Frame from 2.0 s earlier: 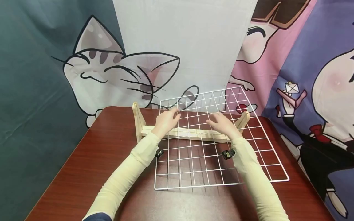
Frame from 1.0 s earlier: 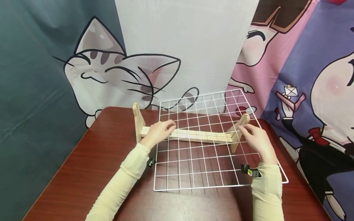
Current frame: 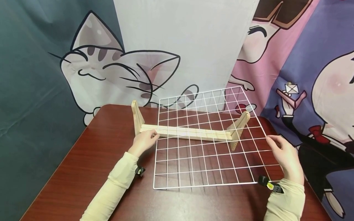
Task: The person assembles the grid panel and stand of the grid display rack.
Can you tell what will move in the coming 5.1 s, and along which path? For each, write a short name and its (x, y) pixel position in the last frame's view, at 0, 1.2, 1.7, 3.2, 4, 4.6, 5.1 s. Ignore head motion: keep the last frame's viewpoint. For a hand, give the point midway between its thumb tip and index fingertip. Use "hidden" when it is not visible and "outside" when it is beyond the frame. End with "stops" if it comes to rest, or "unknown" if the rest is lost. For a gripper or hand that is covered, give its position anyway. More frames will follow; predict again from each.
white wire grid panel: (211, 130) (211, 132) (210, 131) (208, 124) (209, 117) (209, 114) (211, 107)
left hand: (158, 136) (157, 157) (157, 158) (156, 149) (155, 143) (150, 143) (148, 140)
right hand: (269, 138) (269, 151) (272, 151) (276, 151) stops

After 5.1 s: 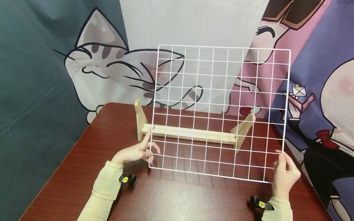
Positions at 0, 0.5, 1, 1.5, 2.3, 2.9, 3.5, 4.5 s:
white wire grid panel: (216, 109) (221, 98) (226, 85) (229, 73) (228, 67) (225, 60) (225, 52) (222, 47)
left hand: (151, 140) (149, 134) (147, 127) (147, 123) (140, 118) (137, 109) (139, 100) (137, 88)
right hand: (281, 153) (284, 148) (284, 143) (284, 142) (277, 136) (273, 128) (275, 116) (274, 101)

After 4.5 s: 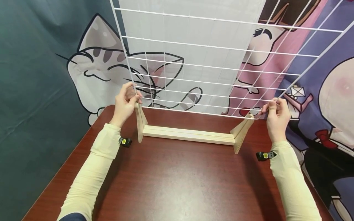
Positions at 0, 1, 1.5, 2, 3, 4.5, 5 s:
white wire grid panel: (219, 49) (215, 48) (216, 51) (213, 54) (212, 56) (205, 59) (207, 62)
left hand: (137, 90) (134, 84) (135, 85) (135, 85) (136, 88) (138, 98) (138, 99)
right hand: (272, 101) (266, 97) (265, 100) (263, 102) (258, 105) (255, 106) (254, 108)

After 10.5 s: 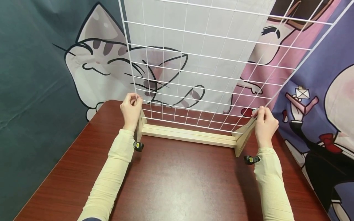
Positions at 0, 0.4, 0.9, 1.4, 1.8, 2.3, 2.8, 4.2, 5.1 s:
white wire grid panel: (212, 66) (213, 66) (210, 71) (208, 74) (208, 76) (208, 78) (208, 78) (209, 83) (206, 86)

